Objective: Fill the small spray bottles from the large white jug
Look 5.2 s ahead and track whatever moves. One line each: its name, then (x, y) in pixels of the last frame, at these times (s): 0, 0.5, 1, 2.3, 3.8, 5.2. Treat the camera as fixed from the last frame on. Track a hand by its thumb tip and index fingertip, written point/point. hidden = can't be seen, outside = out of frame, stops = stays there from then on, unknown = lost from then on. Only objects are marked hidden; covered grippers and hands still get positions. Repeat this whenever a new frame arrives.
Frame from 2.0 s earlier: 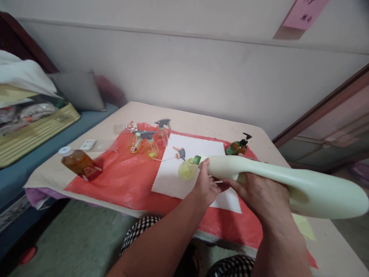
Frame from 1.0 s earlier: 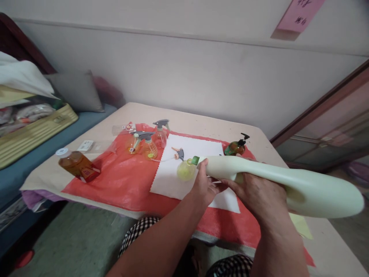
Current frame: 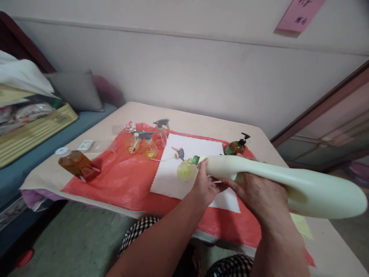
large white jug: (281, 183) (282, 183) (281, 183) (281, 183) (226, 156) (236, 156)
gray and pink spray head: (179, 153) (179, 153) (179, 153) (179, 153) (181, 152) (203, 162)
left hand: (206, 159)/(217, 163) (206, 159)/(217, 163) (206, 159)/(217, 163) (206, 159)/(218, 163) (180, 146)/(180, 146) (188, 161)/(190, 165)
right hand: (227, 173)/(239, 158) (227, 172)/(239, 161) (227, 172)/(239, 161) (227, 173)/(240, 167) (227, 157)/(232, 150) (200, 175)/(205, 159)

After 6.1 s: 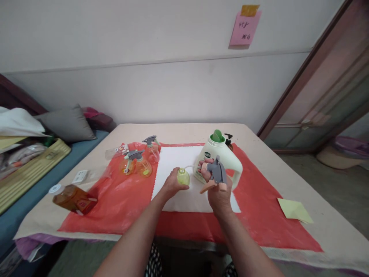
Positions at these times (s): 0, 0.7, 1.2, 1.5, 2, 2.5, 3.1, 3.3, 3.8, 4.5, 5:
smooth yellow spray bottle: (183, 178) (192, 180) (195, 184) (194, 185) (195, 183) (194, 184) (205, 185) (204, 180) (213, 186) (213, 183) (209, 184)
gray and pink spray head: (215, 174) (210, 176) (209, 173) (208, 175) (203, 172) (203, 169) (242, 164) (244, 164) (254, 165) (255, 164) (231, 153)
left hand: (188, 187)/(182, 171) (191, 190)/(190, 174) (195, 194)/(194, 175) (196, 196)/(193, 175) (197, 194)/(193, 177) (204, 196)/(192, 168) (190, 173)/(208, 185) (207, 188)/(195, 173) (195, 177)/(211, 181) (223, 207)/(201, 174) (194, 175)/(210, 183)
right hand: (201, 168)/(204, 162) (197, 175)/(196, 167) (195, 174)/(194, 171) (194, 178)/(193, 170) (192, 175)/(194, 170) (189, 169)/(190, 171) (219, 161)/(217, 164) (223, 160)/(218, 164) (232, 161)/(227, 166) (233, 160)/(227, 164) (236, 162)/(221, 155)

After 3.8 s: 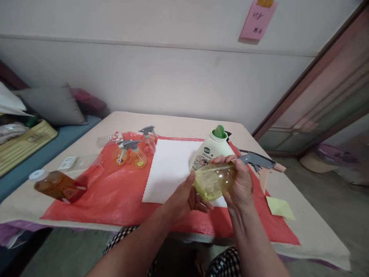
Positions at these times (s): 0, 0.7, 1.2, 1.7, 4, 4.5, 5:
smooth yellow spray bottle: (213, 182) (213, 179) (209, 179) (208, 180) (239, 149) stops
gray and pink spray head: (261, 163) (261, 163) (237, 149) (232, 149) (246, 138) stops
left hand: (194, 172)/(209, 177) (221, 203)/(200, 169) (193, 170)/(208, 178) (195, 171)/(210, 179) (199, 173)/(197, 176) unknown
right hand: (235, 158)/(229, 163) (237, 157)/(229, 161) (240, 159)/(224, 151) (228, 158)/(219, 154) (252, 165)/(256, 162) (179, 183)/(178, 176) (169, 189)/(168, 187)

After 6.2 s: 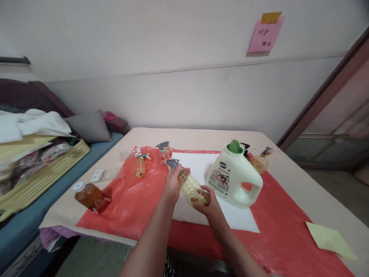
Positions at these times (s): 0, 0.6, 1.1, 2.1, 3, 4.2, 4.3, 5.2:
large white jug: (233, 177) (233, 177) (233, 177) (233, 177) (233, 177) (235, 172) (237, 175) (276, 198)
ribbed yellow spray bottle: (192, 190) (191, 192) (194, 198) (201, 200) (191, 192) stops
gray and green spray head: (172, 164) (173, 163) (180, 164) (160, 162) hidden (177, 180) stops
left hand: (182, 163)/(183, 169) (181, 163)/(184, 168) (188, 165)/(190, 171) (170, 164)/(166, 167) (186, 170)/(188, 178) (241, 203)/(228, 183) (239, 199)/(223, 179) (225, 175)/(221, 172)
right hand: (193, 201)/(201, 188) (196, 198)/(198, 186) (200, 201)/(195, 188) (203, 215)/(205, 196) (190, 202)/(195, 184) (240, 170)/(237, 172) (243, 171)/(240, 172) (236, 193)/(262, 175)

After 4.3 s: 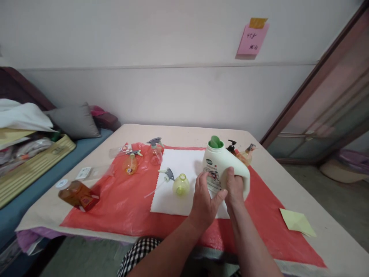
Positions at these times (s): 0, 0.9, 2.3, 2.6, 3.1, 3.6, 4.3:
large white jug: (224, 168) (255, 187) (254, 186) (254, 187) (255, 186) stops
left hand: (224, 190)/(211, 172) (212, 168)/(209, 166) (202, 173)/(207, 172) stops
right hand: (229, 165)/(227, 166) (222, 184)/(244, 167) (216, 185)/(230, 168) (215, 184)/(229, 168) stops

